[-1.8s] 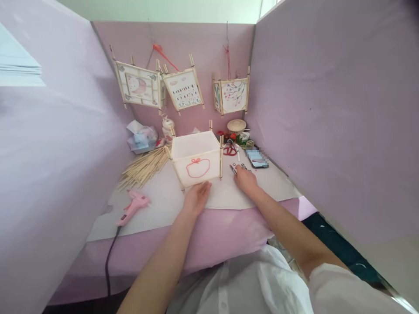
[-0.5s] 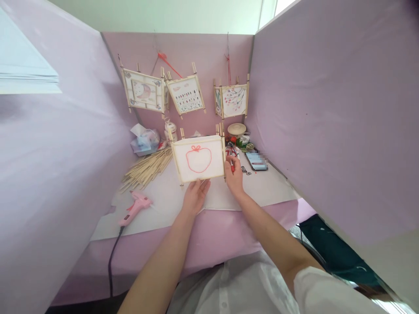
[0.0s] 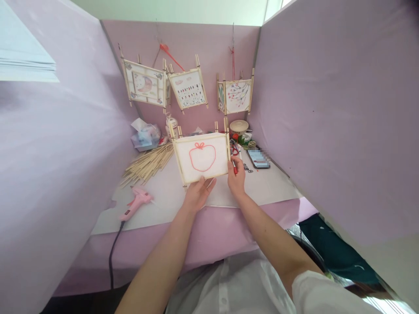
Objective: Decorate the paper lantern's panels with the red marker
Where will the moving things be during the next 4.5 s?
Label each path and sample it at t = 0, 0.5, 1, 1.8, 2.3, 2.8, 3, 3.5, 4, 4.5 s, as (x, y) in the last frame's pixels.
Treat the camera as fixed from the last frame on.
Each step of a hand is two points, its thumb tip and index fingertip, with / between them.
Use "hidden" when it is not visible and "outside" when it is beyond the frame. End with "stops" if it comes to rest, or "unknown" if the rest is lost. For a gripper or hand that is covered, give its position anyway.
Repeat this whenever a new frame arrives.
red and white marker: (234, 166) (242, 169) (224, 165) (213, 176) (212, 177) (215, 176) (220, 174) (217, 170) stops
left hand: (205, 176)/(202, 169) (204, 176)/(203, 169) (204, 176)/(209, 169) (203, 176)/(209, 174) (202, 176)/(210, 175) stops
right hand: (231, 163)/(230, 158) (236, 167)/(235, 163) (215, 165)/(215, 160) (208, 176)/(205, 168) (208, 176)/(205, 168) (209, 175)/(206, 168) (210, 170)/(209, 168) (208, 166)/(208, 163) stops

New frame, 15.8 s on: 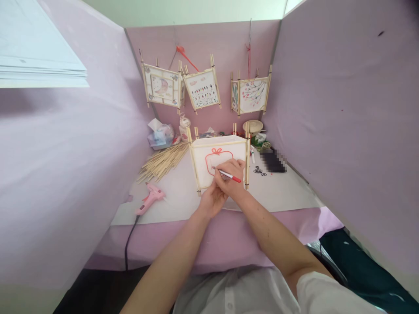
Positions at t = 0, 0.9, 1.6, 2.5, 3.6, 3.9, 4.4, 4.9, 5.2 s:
red and white marker: (227, 174) (229, 172) (228, 172) (233, 171) (227, 172) (229, 172) (235, 169) (230, 172) (229, 172)
right hand: (216, 170)/(216, 171) (219, 167)/(218, 165) (218, 167)/(218, 165) (225, 165)/(224, 163) (218, 166)/(217, 164) (220, 166)/(218, 164) (226, 163)/(225, 162) (220, 165)/(219, 165) (220, 166)/(219, 164)

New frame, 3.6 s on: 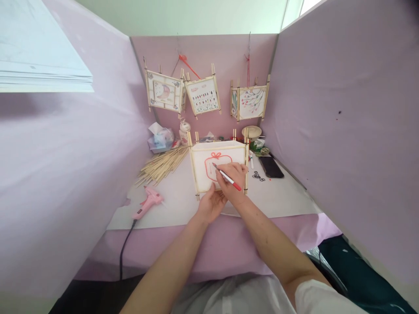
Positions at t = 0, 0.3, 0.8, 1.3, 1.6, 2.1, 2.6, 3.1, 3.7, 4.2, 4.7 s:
red and white marker: (227, 177) (228, 177) (234, 174) (229, 177) (228, 177) (235, 174) (229, 177) (229, 176) (235, 175) (229, 178) (232, 176)
right hand: (218, 171)/(217, 169) (219, 171)/(217, 169) (225, 168)/(225, 167) (220, 170)/(219, 169) (219, 171)/(218, 169) (226, 168)/(225, 167) (220, 170)/(220, 170) (220, 170)/(219, 168) (226, 169)/(226, 168) (220, 172)/(219, 170) (222, 170)/(222, 168)

